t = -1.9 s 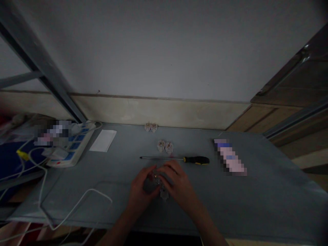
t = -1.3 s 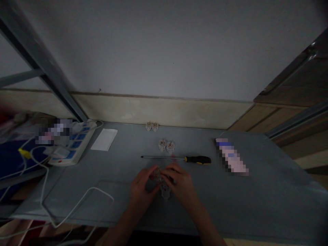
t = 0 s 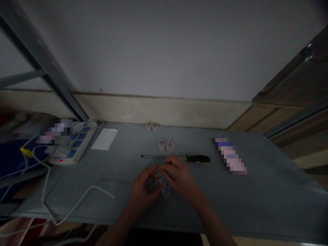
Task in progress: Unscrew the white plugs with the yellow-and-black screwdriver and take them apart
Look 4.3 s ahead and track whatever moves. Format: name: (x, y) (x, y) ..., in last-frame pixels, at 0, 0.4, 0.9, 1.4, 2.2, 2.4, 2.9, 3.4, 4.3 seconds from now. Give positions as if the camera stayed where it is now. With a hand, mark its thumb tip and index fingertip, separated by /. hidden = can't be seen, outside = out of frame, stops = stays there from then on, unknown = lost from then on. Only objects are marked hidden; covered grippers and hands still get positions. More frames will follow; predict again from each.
brass plug pin: hidden (163, 170) (172, 170) stops
right hand: (162, 169)/(160, 171) (168, 167)/(163, 170) (177, 170)/(174, 170) (157, 172)/(154, 175) (182, 168)/(182, 168) (182, 168)/(182, 168) (207, 163)/(207, 160) (227, 161)/(236, 155) unknown

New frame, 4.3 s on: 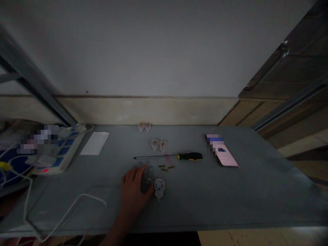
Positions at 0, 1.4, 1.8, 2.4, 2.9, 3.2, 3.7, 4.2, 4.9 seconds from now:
brass plug pin: (171, 167) (171, 167) (171, 167) (171, 168) (155, 172) (153, 175) hidden hidden hidden
left hand: (148, 181)/(146, 167) (149, 183)/(147, 167) (148, 184)/(147, 167) (148, 184)/(147, 169) (147, 185)/(145, 168) (149, 188)/(149, 171) (148, 184)/(145, 168) stops

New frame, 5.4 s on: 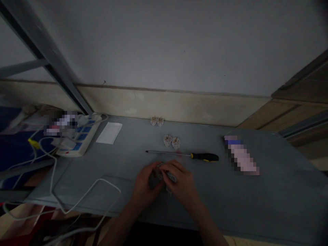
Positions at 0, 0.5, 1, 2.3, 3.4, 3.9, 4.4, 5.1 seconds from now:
clear plug face plate: (158, 172) (161, 169) (161, 169) (160, 169) hidden (181, 186) stops
left hand: (161, 180)/(160, 164) (162, 177)/(159, 162) (162, 177)/(159, 161) (161, 178)/(158, 162) (171, 203)/(174, 175) (171, 194)/(173, 174) (174, 196)/(179, 173) (176, 198)/(180, 173)
right hand: (164, 170)/(159, 171) (174, 165)/(170, 159) (177, 162)/(175, 163) (178, 163)/(172, 157) unknown

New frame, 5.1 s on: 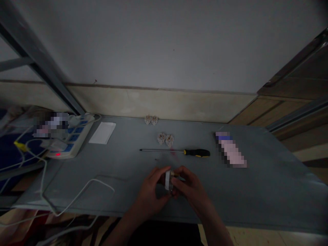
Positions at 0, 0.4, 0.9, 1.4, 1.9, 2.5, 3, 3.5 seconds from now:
clear plug face plate: (172, 181) (173, 180) (169, 177) (171, 177) (169, 178) (163, 175) (163, 179) (161, 180)
white plug shell: (168, 180) (169, 179) (166, 176) (167, 177) (165, 178) (162, 170) (164, 175) (164, 178)
left hand: (168, 193)/(172, 169) (170, 191)/(170, 166) (167, 185)/(166, 168) (170, 186)/(168, 170) (170, 186)/(167, 170) (163, 176)/(161, 167) (161, 176)/(161, 170) (161, 175)/(162, 171)
right hand: (171, 179)/(174, 179) (173, 178)/(172, 178) (170, 181)/(168, 173) (171, 182)/(169, 172) (170, 182)/(168, 173) (164, 181)/(165, 172) (165, 185)/(168, 188) (162, 186)/(166, 192)

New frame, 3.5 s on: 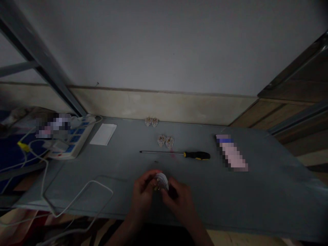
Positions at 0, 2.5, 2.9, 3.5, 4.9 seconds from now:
left hand: (160, 177)/(161, 173) (149, 189)/(153, 184) stops

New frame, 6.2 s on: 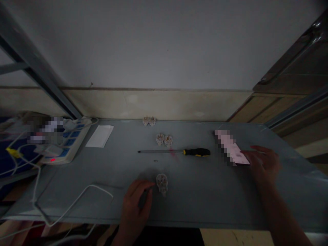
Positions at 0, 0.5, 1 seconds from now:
left hand: (149, 189)/(155, 185) (149, 190)/(155, 186) (148, 186)/(153, 179)
right hand: (247, 153)/(242, 152) (239, 151)/(237, 145) (211, 155)/(208, 148)

